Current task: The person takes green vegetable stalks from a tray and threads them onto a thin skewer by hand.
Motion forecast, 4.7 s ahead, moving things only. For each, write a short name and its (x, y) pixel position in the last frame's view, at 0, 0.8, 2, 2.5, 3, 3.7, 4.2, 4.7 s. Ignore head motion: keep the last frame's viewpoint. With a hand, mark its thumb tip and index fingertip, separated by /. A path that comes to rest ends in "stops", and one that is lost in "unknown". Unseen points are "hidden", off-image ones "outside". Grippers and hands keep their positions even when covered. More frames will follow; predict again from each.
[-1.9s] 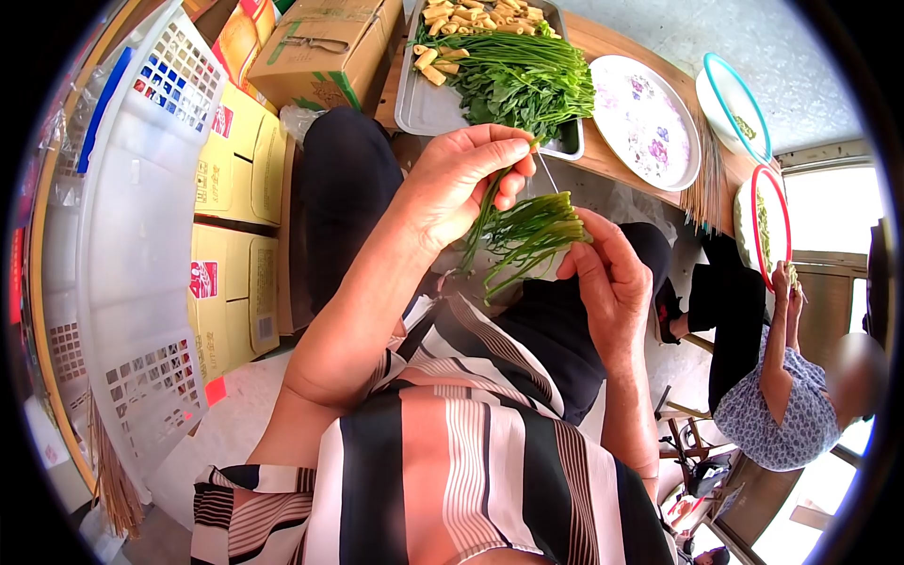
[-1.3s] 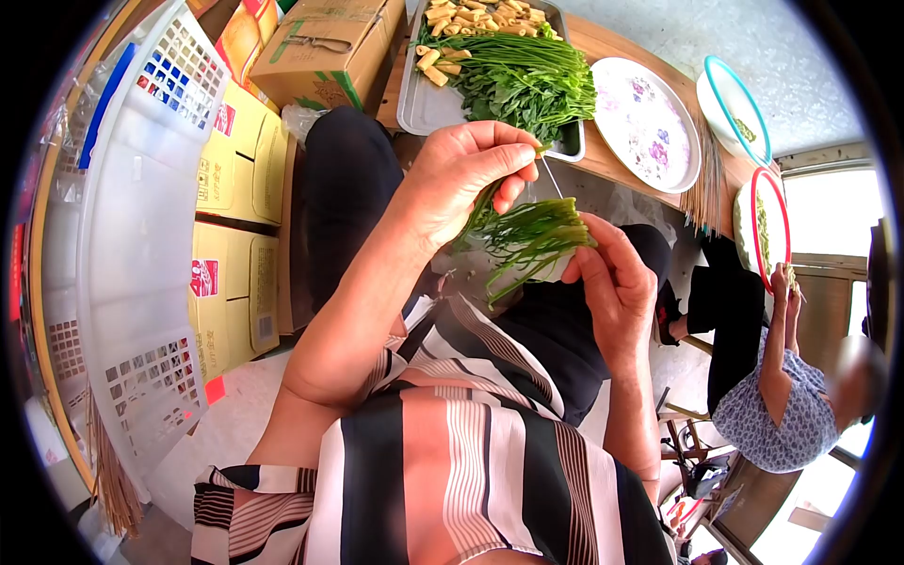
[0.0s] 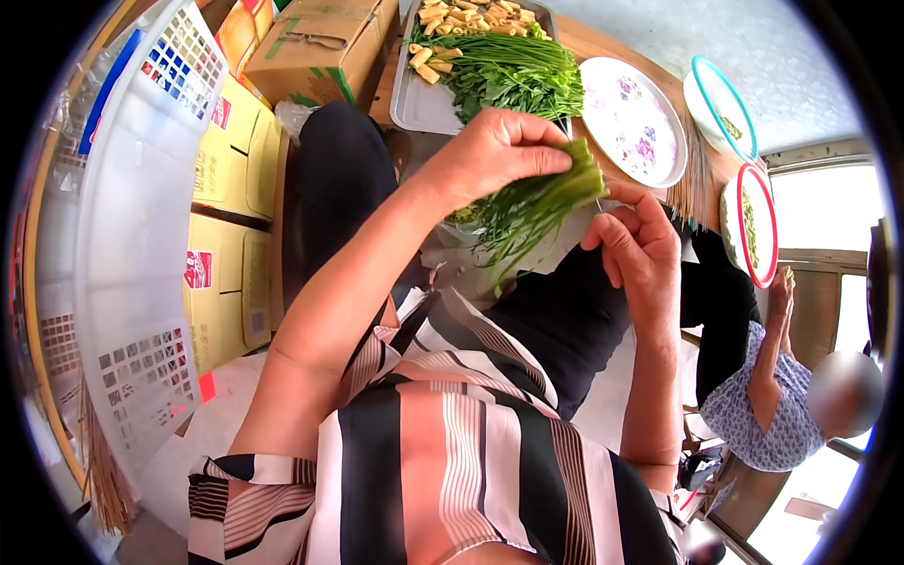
thin skewer with threaded green stalks: (562, 191) (556, 189) (583, 196) (590, 200) (593, 190) (606, 178) stops
handful of green stalks: hidden hidden hidden hidden hidden hidden (487, 50) outside
left hand: (567, 166)/(575, 161) (585, 186)/(589, 174) (594, 188)/(598, 182) (608, 202)/(608, 196) (601, 176)/(604, 173) (536, 73)/(541, 62) (526, 57)/(526, 49) outside
right hand: (606, 214)/(598, 199) (610, 215)/(599, 215) (621, 207)/(612, 212) (617, 211)/(610, 218) (623, 204)/(618, 213) (629, 199)/(625, 205) stops

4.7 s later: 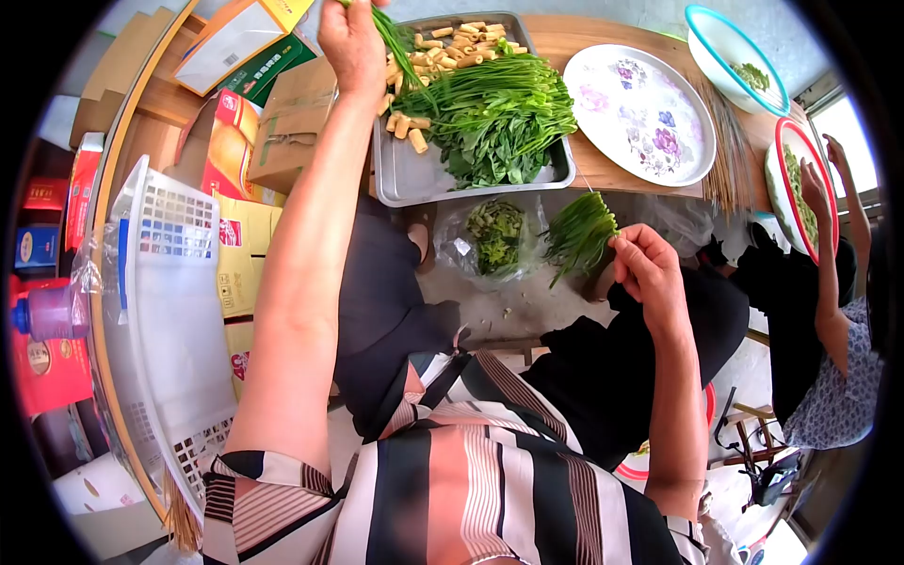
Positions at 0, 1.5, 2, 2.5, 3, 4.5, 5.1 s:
thin skewer with threaded green stalks: (588, 226) (492, 315) (489, 310) (493, 314) (496, 318) (508, 328) (507, 301)
handful of green stalks: (388, 35) (405, 293) (400, 285) (396, 283) (397, 291) (401, 301) (416, 280)
left hand: outside (411, 233)/(430, 222) (413, 233)/(428, 222) (413, 238)/(430, 223) (418, 249)/(435, 240) (430, 267)/(444, 258) (427, 233)/(461, 232)
right hand: (621, 240)/(616, 249) (533, 357)/(534, 357) (529, 349)/(529, 347) unknown

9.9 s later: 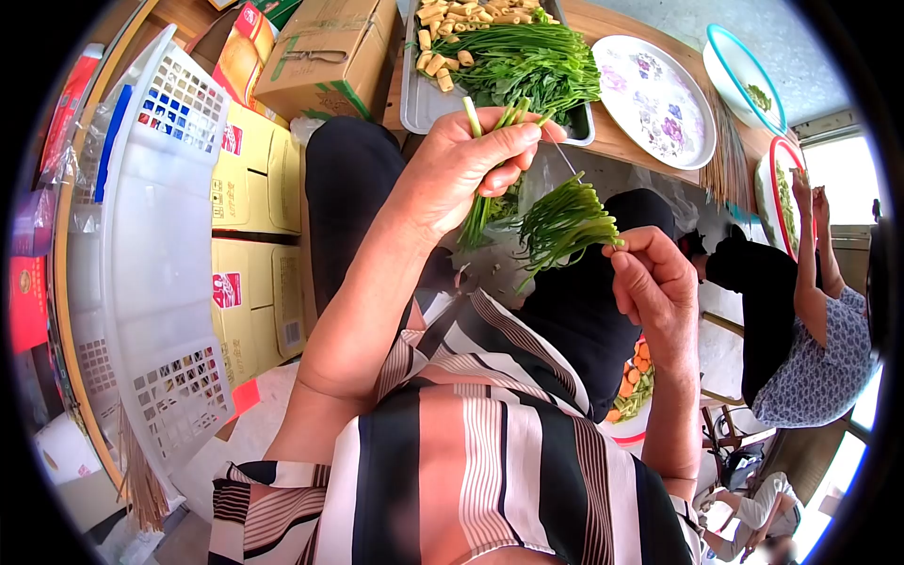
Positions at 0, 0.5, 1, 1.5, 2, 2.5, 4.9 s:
handful of green stalks: (490, 172) (491, 172) (495, 162) (500, 156) (518, 164) (489, 147) (483, 165)
left hand: (541, 133)/(557, 137) (544, 134)/(558, 142) (545, 134)/(555, 140) (547, 132)/(554, 134) (562, 156)/(567, 159) (527, 116)/(543, 120) (531, 128)/(534, 124)

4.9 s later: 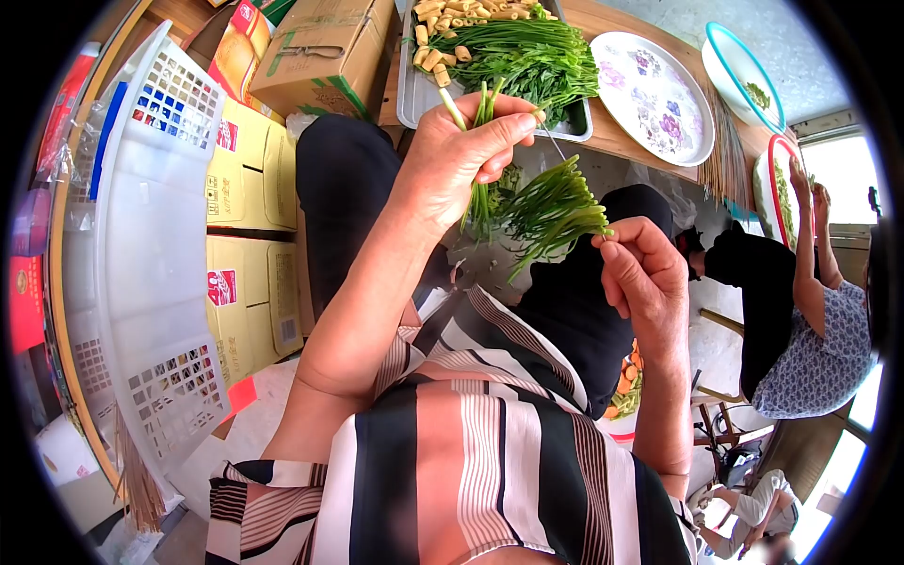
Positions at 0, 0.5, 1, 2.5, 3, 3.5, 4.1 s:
left hand: (529, 121)/(532, 117) (530, 120)/(534, 115) (532, 125)/(534, 121) (524, 115)/(530, 114) (523, 112)/(531, 116) (523, 121)/(527, 122) (499, 108)/(518, 106)

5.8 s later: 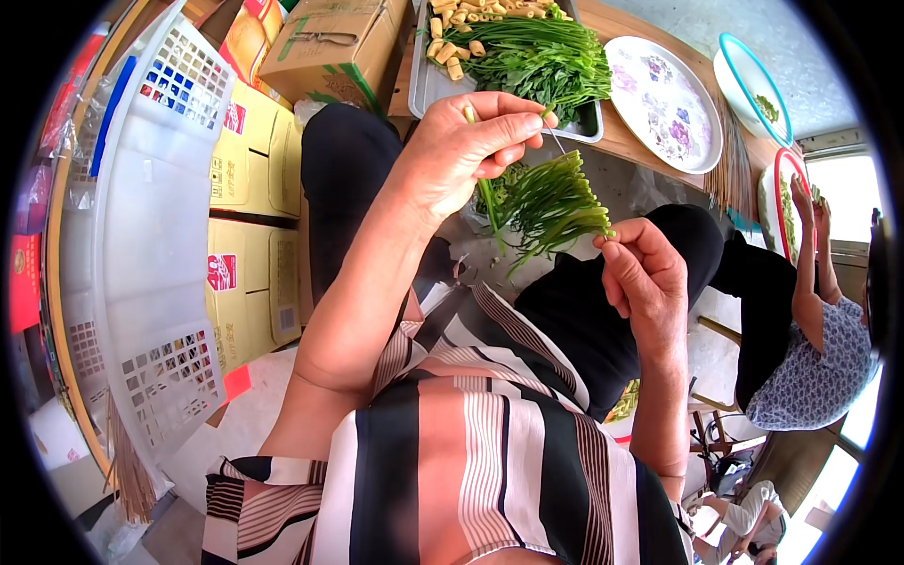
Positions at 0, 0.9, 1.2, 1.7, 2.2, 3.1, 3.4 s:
thin skewer with threaded green stalks: hidden (597, 183) (588, 182) (567, 182) (553, 175) stops
handful of green stalks: (483, 172) (471, 137) (488, 136) (498, 152) (489, 140) (486, 147) (487, 147)
left hand: (539, 121)/(547, 120) (472, 75)/(511, 100) (488, 79)/(502, 110) (497, 85)/(532, 94) (512, 96)/(529, 91) (513, 105)/(530, 98) (514, 106)/(528, 99)

